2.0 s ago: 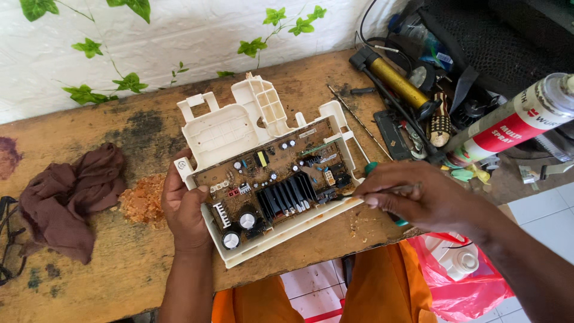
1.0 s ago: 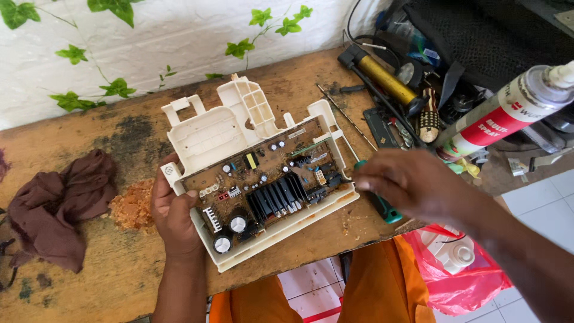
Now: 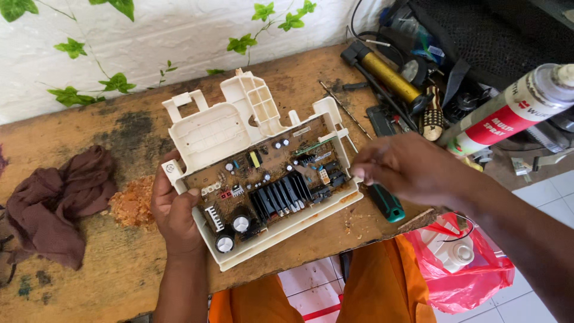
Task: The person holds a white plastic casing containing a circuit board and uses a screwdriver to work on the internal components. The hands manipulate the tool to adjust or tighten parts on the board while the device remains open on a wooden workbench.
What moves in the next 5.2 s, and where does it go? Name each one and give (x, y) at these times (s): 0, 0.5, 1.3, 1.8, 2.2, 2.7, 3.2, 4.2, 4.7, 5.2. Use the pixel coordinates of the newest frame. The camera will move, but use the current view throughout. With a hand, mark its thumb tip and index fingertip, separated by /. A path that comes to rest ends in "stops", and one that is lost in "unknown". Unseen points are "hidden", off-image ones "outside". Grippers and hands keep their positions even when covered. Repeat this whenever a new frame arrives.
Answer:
thin metal scraping tool: (372, 160) (385, 163) (363, 163) (362, 162) (383, 156) (352, 148) (380, 151) (358, 167) (370, 150) (365, 156)
right hand: (357, 170)/(356, 178) (374, 174)/(369, 181) (355, 178)/(348, 184) (354, 175)/(354, 185) (367, 168)/(388, 187) (341, 150)/(342, 167) (369, 163)/(377, 186) (346, 180)/(350, 185) (361, 158)/(373, 181) (352, 171)/(367, 189)

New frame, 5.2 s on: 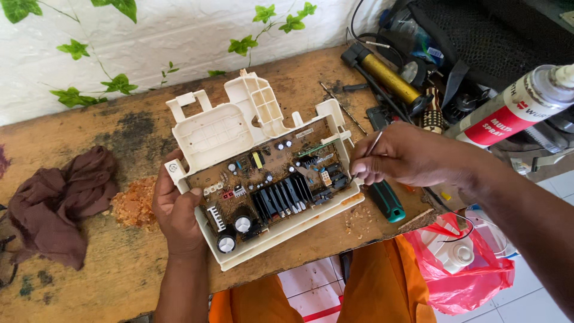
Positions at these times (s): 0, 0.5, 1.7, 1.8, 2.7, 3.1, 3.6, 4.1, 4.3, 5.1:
thin metal scraping tool: (366, 156) (384, 149) (370, 190) (371, 186) (379, 183) (385, 184) (373, 181) (390, 170) (382, 178) (380, 160)
right hand: (353, 171)/(368, 189) (368, 165)/(382, 185) (359, 195)/(361, 196) (358, 191)/(361, 193) (366, 189)/(372, 196) (376, 194)/(371, 183) (354, 189)/(354, 179) (369, 166)/(366, 159) (361, 179)/(369, 182) (357, 164)/(358, 175)

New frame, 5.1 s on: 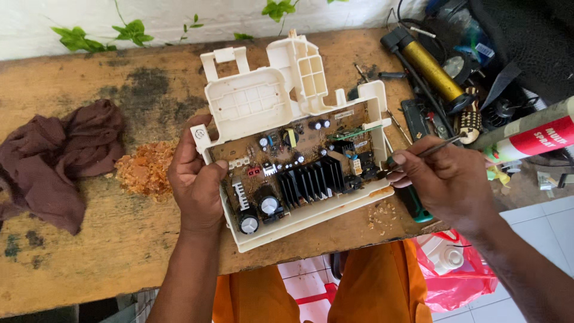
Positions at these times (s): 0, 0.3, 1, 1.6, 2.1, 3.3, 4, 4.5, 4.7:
thin metal scraping tool: (422, 155) (425, 163) (407, 173) (409, 147) (433, 186) (432, 198) (432, 193) (425, 186) (429, 183)
right hand: (396, 157)/(392, 168) (411, 156)/(404, 168) (384, 171)/(392, 178) (390, 145)/(394, 159) (405, 184)/(399, 182) (413, 200)/(408, 193) (411, 183)/(397, 194) (410, 176)/(402, 181) (410, 175)/(402, 165)

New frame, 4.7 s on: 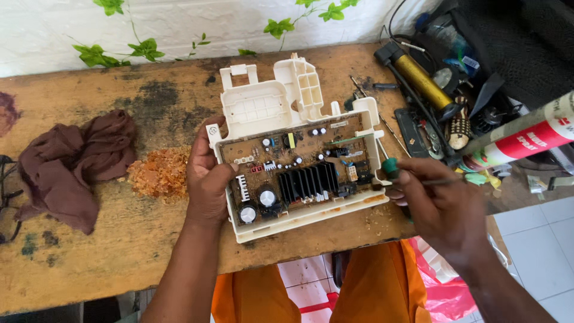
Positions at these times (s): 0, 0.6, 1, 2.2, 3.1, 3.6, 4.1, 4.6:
thin metal scraping tool: (420, 184) (421, 183) (414, 208) (440, 166) (418, 154) (404, 190) (401, 196) (407, 186)
right hand: (402, 176)/(395, 167) (402, 179)/(393, 171) (397, 202)/(388, 191) (431, 170)/(417, 170) (405, 165)/(393, 181) (391, 196)/(386, 191) (384, 201)/(376, 196) (387, 191)/(387, 193)

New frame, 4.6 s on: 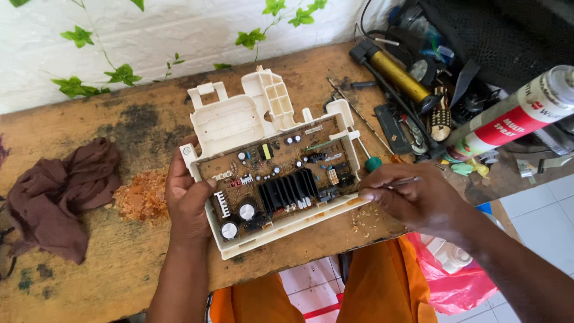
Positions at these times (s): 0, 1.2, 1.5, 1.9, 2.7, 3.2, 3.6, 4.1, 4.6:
thin metal scraping tool: (384, 187) (394, 159) (391, 163) (389, 162) (377, 150) (375, 159) (377, 165) (402, 194) (389, 191)
right hand: (364, 194)/(366, 195) (377, 177)/(370, 184) (376, 178)/(379, 192) (375, 176)/(369, 185) (360, 151)/(359, 151) (359, 161)/(354, 162) (362, 161)/(363, 165) (380, 193)/(377, 187) (368, 200)/(366, 188)

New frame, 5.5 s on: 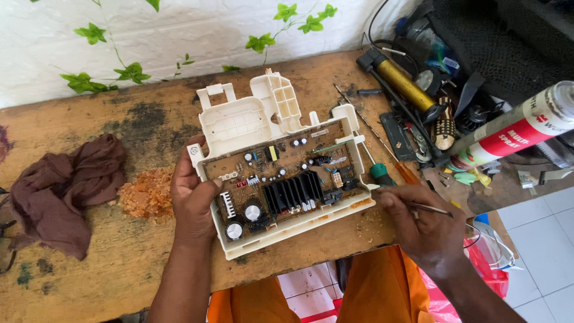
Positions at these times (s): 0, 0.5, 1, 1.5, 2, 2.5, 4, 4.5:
thin metal scraping tool: (413, 204) (395, 191) (416, 171) (380, 153) (394, 154) (378, 159) (386, 195) (365, 203)
right hand: (387, 196)/(382, 196) (377, 200)/(373, 194) (400, 183)/(392, 187) (370, 164)/(367, 173) (388, 161)/(384, 179) (369, 175)/(372, 191) (381, 203)/(375, 200) (381, 207)/(353, 215)

